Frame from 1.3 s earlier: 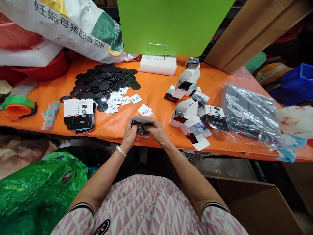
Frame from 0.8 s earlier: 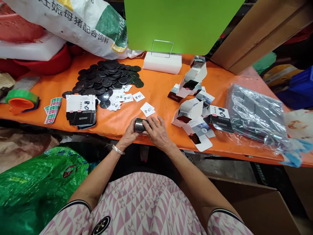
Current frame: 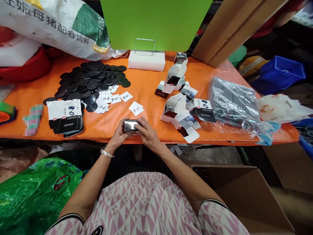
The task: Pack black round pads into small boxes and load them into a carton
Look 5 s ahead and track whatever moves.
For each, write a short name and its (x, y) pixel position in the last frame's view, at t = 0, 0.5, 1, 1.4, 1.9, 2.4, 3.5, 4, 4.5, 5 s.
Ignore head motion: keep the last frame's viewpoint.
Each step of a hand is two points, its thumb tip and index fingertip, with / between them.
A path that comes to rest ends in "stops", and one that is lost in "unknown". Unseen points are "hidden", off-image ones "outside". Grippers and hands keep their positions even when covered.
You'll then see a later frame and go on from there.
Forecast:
small black-and-white product box: (131, 126) (134, 125) (172, 122) stops
small black-and-white product box: (174, 109) (174, 109) (176, 92) (118, 130) (124, 123) (125, 123) (125, 123) (125, 124) (130, 127) (129, 125)
black round pad: hidden hidden hidden hidden hidden hidden (112, 104) (140, 123) hidden hidden
small white printed card: (136, 108) (136, 108) (136, 108) (136, 108) (136, 110) (139, 108) (143, 104) hidden hidden hidden
left hand: (134, 133)/(129, 119) (135, 132)/(130, 118) (166, 130)/(165, 113) (118, 138)/(115, 120) (118, 127)/(116, 111) (103, 87)/(99, 82) (103, 97)/(106, 104) (122, 135)/(112, 120) (130, 137)/(127, 121) (129, 136)/(128, 122)
right hand: (139, 131)/(134, 124) (145, 125)/(141, 120) (182, 97)/(177, 100) (132, 124)/(128, 129) (139, 112)/(140, 110) (143, 106)/(143, 110) (146, 106)/(144, 106) (136, 126)/(134, 123) (131, 129)/(128, 129) (130, 125)/(131, 126)

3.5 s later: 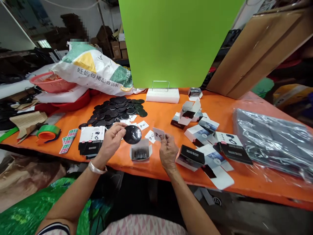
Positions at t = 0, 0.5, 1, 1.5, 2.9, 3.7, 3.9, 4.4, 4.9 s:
small black-and-white product box: (191, 158) (191, 158) (191, 158) (191, 158) (191, 158) (191, 158) (191, 158) (191, 158) (189, 151)
small black-and-white product box: (140, 152) (141, 153) (145, 156) (144, 154) (146, 153) (144, 155) (145, 155) (144, 154) (175, 158)
black round pad: (132, 134) (156, 155) hidden hidden hidden hidden hidden hidden hidden
left hand: (126, 128)/(127, 134) (138, 165)/(130, 147) (145, 168)/(143, 150) (144, 166)/(144, 150) (136, 152)/(142, 145) (145, 162)/(144, 147) (146, 162)/(144, 148) (146, 161)/(143, 146) (171, 161)/(174, 148)
right hand: (162, 138)/(160, 137) (152, 158)/(150, 154) (147, 159)/(143, 158) (145, 155)/(146, 155) (157, 147)/(155, 143) (148, 158)/(144, 151) (149, 157)/(144, 151) (146, 165)/(144, 155) (195, 160)/(195, 146)

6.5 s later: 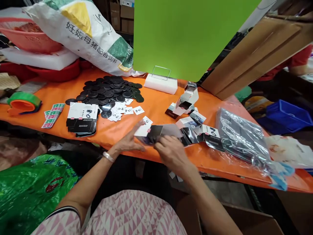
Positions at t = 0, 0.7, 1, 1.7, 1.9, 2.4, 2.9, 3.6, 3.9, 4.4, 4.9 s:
small black-and-white product box: (153, 134) (132, 134) (132, 134) (132, 134) (132, 134) (132, 134) (133, 133) (134, 133) (137, 132) (137, 130) (135, 135)
black round pad: hidden hidden hidden hidden (120, 98) (148, 140) hidden hidden hidden hidden hidden
small white printed card: (147, 121) (147, 121) (145, 123) (150, 123) (154, 118) (150, 134) hidden hidden hidden hidden hidden
left hand: (144, 147)/(142, 122) (126, 141)/(127, 127) (111, 106)/(110, 100) unknown
right hand: (156, 145)/(158, 151) (147, 124)/(149, 123) (146, 126)/(149, 124) (150, 123)/(152, 124) (154, 119)/(154, 121) (146, 141)/(143, 141) (132, 133)/(131, 133) (132, 135)/(132, 137) (131, 135)/(131, 135) (143, 131)/(143, 120) (139, 140)/(136, 133)

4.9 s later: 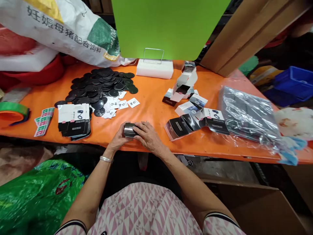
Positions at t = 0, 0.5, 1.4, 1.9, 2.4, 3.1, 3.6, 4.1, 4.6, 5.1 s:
small black-and-white product box: (131, 131) (132, 131) (156, 128) (168, 132) stops
small black-and-white product box: (184, 86) (184, 86) (184, 86) (182, 84) (114, 129) (117, 130) (117, 127) (115, 123) (130, 129) (126, 130)
black round pad: hidden hidden hidden hidden hidden (133, 90) (132, 104) (132, 109) (128, 121) (121, 145)
small white printed card: (133, 102) (133, 102) (133, 102) (133, 102) (133, 102) (133, 102) (134, 108) (132, 101) (129, 116) (124, 142)
left hand: (133, 138)/(130, 122) (134, 138)/(131, 125) (152, 133)/(152, 122) (158, 134)/(158, 124) (119, 135)/(113, 124) (120, 135)/(113, 128) (120, 133)/(113, 127) (116, 132)/(110, 124) (130, 138)/(122, 125) (124, 141)/(119, 135)
right hand: (135, 136)/(132, 129) (135, 138)/(130, 130) (152, 132)/(151, 126) (181, 91)/(181, 83) (130, 124)/(125, 128) (130, 93)/(136, 89) (132, 108)/(133, 102) (135, 105)/(134, 100) (133, 120)/(127, 119) (124, 147)/(124, 138)

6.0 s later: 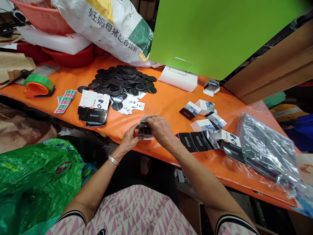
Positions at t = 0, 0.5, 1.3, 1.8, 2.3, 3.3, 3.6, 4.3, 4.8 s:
left hand: (143, 137)/(141, 124) (143, 138)/(142, 124) (145, 126)/(145, 123) (147, 139)/(144, 124) (147, 138)/(144, 124) (147, 138)/(143, 122) (139, 127)/(142, 120) (149, 136)/(145, 123) (143, 129)/(145, 122)
right hand: (148, 124)/(146, 125) (147, 127)/(146, 129) (154, 133)/(148, 124) (149, 135)/(146, 127) (149, 134)/(147, 126) (149, 139)/(144, 132) (159, 133)/(159, 125) (153, 135)/(154, 124) (150, 134)/(150, 124)

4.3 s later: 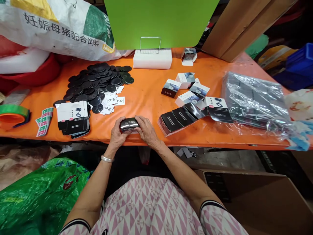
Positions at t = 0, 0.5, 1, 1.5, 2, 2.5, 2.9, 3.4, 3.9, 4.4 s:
small black-and-white product box: (129, 125) (129, 125) (128, 124) (128, 125) (136, 121) (156, 122) (154, 121) (154, 129) stops
small black-and-white product box: (217, 108) (217, 108) (217, 108) (217, 108) (217, 108) (217, 108) (217, 108) (218, 106) (154, 111) (110, 123)
left hand: (132, 130)/(125, 118) (124, 125)/(125, 118) (131, 132)/(126, 118) (128, 129)/(126, 117) (144, 127)/(131, 122) (166, 132)/(156, 126) (163, 132)/(154, 128) (153, 136)/(148, 129) (140, 132)/(126, 113) (106, 132)/(102, 124)
right hand: (134, 128)/(134, 116) (132, 127)/(131, 118) (133, 127)/(128, 124) (133, 133)/(126, 126) (152, 130)/(146, 122) (200, 115)/(196, 112) (192, 110)/(194, 107) (238, 105)/(232, 103) (162, 101)/(161, 105) (121, 101)/(122, 101)

